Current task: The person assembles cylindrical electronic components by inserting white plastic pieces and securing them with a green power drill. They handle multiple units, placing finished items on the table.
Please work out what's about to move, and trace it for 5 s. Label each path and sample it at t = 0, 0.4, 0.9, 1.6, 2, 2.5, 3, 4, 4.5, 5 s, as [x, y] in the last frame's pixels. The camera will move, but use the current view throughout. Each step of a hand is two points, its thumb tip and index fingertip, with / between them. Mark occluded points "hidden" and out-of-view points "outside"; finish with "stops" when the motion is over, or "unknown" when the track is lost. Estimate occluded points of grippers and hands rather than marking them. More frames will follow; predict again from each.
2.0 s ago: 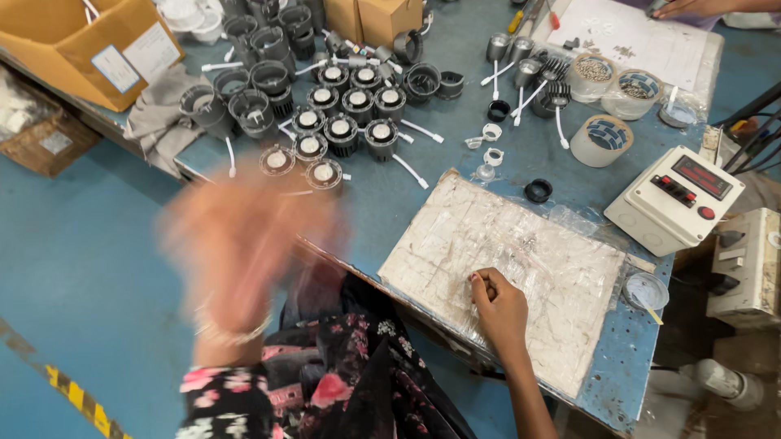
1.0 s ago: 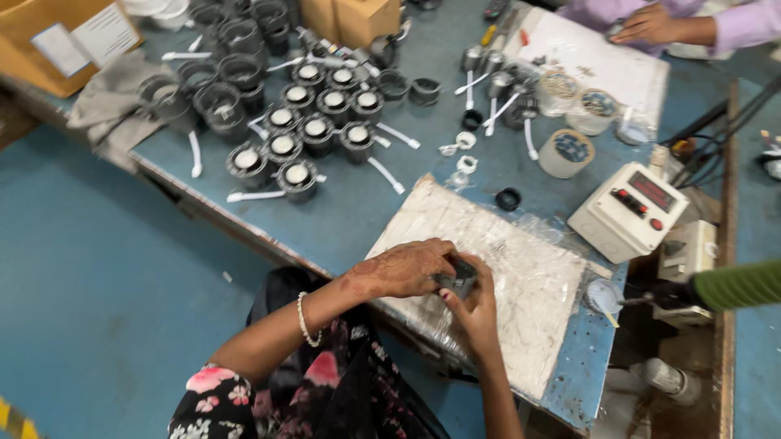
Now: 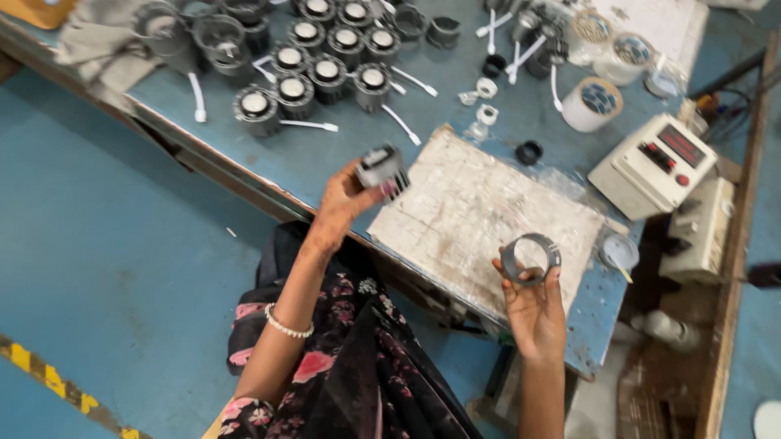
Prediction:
gray cylindrical ring: [531, 260] [538, 271] [530, 277] [585, 282] [518, 260] [499, 260] [494, 264] [475, 256] stops
gray LED lamp housing with white cable: [382, 172] [452, 243] [455, 234] [488, 251] [478, 254] [476, 253] [474, 252] [466, 277] stops
left hand: [392, 189]/[385, 159] [430, 271]/[462, 233] [463, 264]/[429, 204] [469, 293]/[484, 221] [477, 296]/[489, 222] [478, 298]/[487, 222] [477, 296]/[483, 222] [480, 288]/[470, 242] [476, 250]/[487, 239] [483, 251]/[489, 243]
right hand: [558, 269]/[526, 280] [556, 286]/[547, 265] [547, 288]/[529, 268] [609, 303]/[579, 266] [491, 287]/[534, 233] [482, 294]/[506, 235] [480, 299]/[496, 236] [458, 309]/[500, 233] [466, 304]/[489, 250] [457, 295]/[496, 258]

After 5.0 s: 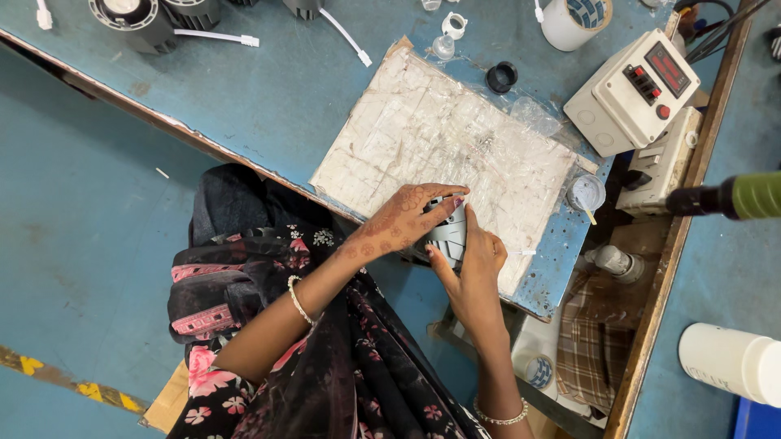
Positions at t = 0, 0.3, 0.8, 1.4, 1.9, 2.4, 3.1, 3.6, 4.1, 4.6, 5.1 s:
green power drill: [744, 196] [744, 196] [744, 196] [744, 196] [744, 196] [744, 196] [744, 196] [744, 196] [702, 232] [635, 274] [585, 214]
right hand: [428, 251]/[471, 209] [427, 250]/[467, 206] [482, 175]/[477, 163] [465, 164]/[468, 157] [452, 221]/[455, 213] [446, 221]/[449, 212] [443, 236]/[444, 216] [463, 234]/[468, 210] [772, 212]/[762, 163] outside/[677, 207] [713, 295]/[590, 196]

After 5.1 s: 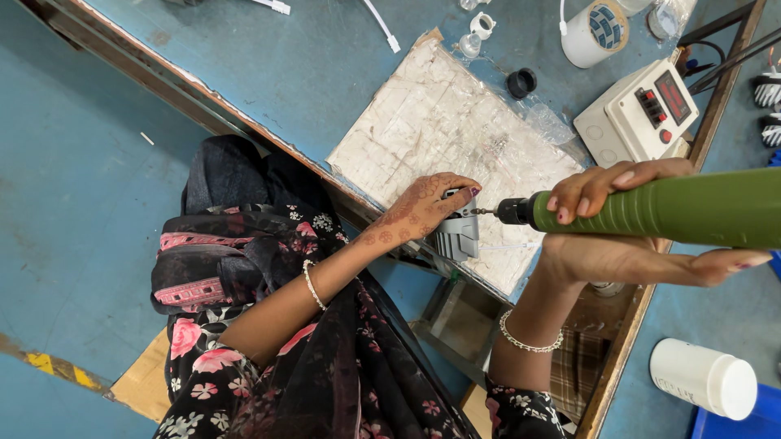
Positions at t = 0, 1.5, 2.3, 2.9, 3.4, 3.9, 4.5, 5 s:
gray cylindrical ring: [460, 207] [462, 205] [464, 202] [466, 200] [466, 200] [467, 199] [496, 218] [472, 210]
gray LED lamp housing with white cable: [458, 238] [460, 237] [462, 232] [460, 233] [465, 233] [467, 231] [497, 263] [472, 247]
green power drill: [671, 209] [641, 220] [666, 192] [750, 211] stops
left hand: [473, 192]/[476, 191] [469, 267]/[469, 183] [471, 260]/[471, 178] [476, 253]/[473, 177] [474, 259]/[475, 174] [452, 262]/[474, 169] [489, 305]/[503, 199] [473, 280]/[483, 192]
right hand: [739, 298]/[624, 202] [663, 305]/[584, 199] [740, 268]/[645, 189] [465, 214]/[478, 202] [498, 192]/[502, 184] [446, 231]/[494, 197] [533, 247]/[481, 230] [500, 235]/[475, 226]

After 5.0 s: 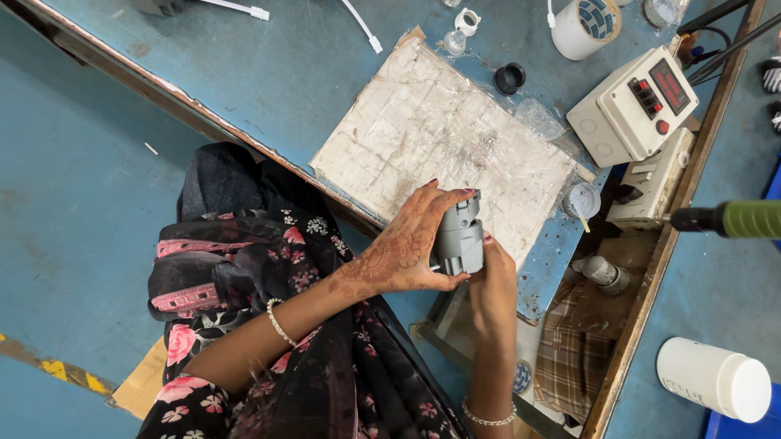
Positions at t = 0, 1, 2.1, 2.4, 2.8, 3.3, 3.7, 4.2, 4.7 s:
gray cylindrical ring: [460, 210] [448, 208] stops
gray LED lamp housing with white cable: [460, 248] [454, 237] stops
green power drill: [742, 219] [742, 219] [742, 219] [742, 219] [742, 219] [742, 219] [742, 219] [702, 247] [679, 240]
left hand: [460, 282]/[468, 191] [459, 191]/[468, 195] stops
right hand: [491, 235]/[466, 225] [434, 242]/[467, 210] [464, 226]/[473, 208] [493, 175]/[492, 168] [481, 166]/[482, 163] [459, 217]/[458, 210] [459, 211]/[464, 207] [691, 246]/[706, 229] [755, 278]/[709, 195]

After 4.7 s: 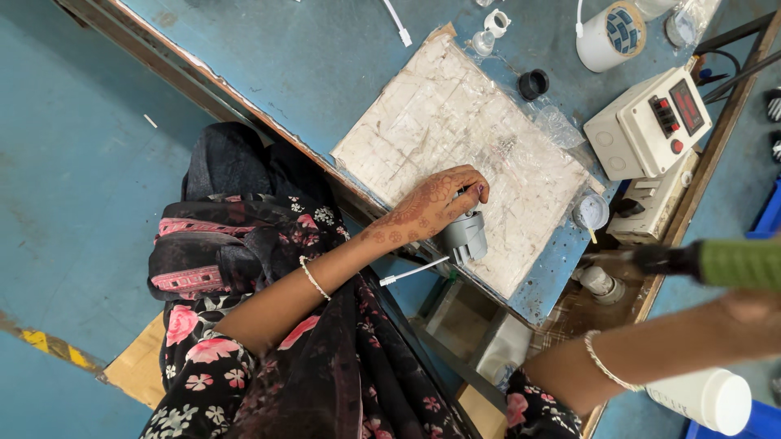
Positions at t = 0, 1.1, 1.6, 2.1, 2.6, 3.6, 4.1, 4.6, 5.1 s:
gray cylindrical ring: [461, 209] [463, 208] [463, 209] [464, 210] [472, 202] [491, 182] [497, 202] [478, 211] [464, 194]
gray LED lamp housing with white cable: [465, 238] [465, 239] [465, 239] [466, 239] [476, 234] [501, 222] [494, 245] [476, 248] [472, 229]
green power drill: [726, 262] [655, 236] [648, 234] [644, 230] [699, 185] [749, 217] stops
left hand: [482, 191]/[480, 200] [482, 192]/[480, 197] [483, 191]/[481, 198] [482, 188]/[479, 199] [461, 187]/[465, 189] [516, 166]/[505, 146] [494, 225]/[511, 190] [478, 221]/[492, 200] [460, 209]/[469, 180]
right hand: outside/[745, 218] [737, 302]/[657, 199] [708, 301]/[649, 198] [685, 292]/[626, 190] outside/[694, 163] [473, 246]/[525, 201] [515, 236]/[468, 223] [500, 240]/[461, 221] [491, 262]/[462, 261]

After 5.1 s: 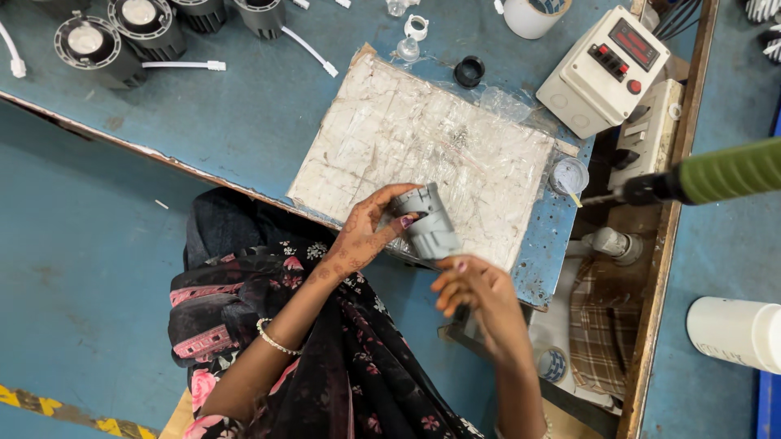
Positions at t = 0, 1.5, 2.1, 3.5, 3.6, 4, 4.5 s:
small clear plastic bag: [503, 105] [510, 121] [400, 298] hidden hidden hidden hidden
left hand: [414, 221]/[420, 190] [423, 217]/[422, 186] [424, 219]/[424, 189] [425, 220]/[426, 188] [425, 219]/[426, 188] [420, 215]/[429, 187] [420, 199]/[427, 185]
right hand: [463, 264]/[439, 268] [503, 127]/[516, 114] [417, 315]/[409, 303] [448, 295]/[440, 291] [452, 336]/[438, 334] [480, 178]/[481, 167] [473, 174]/[477, 168]

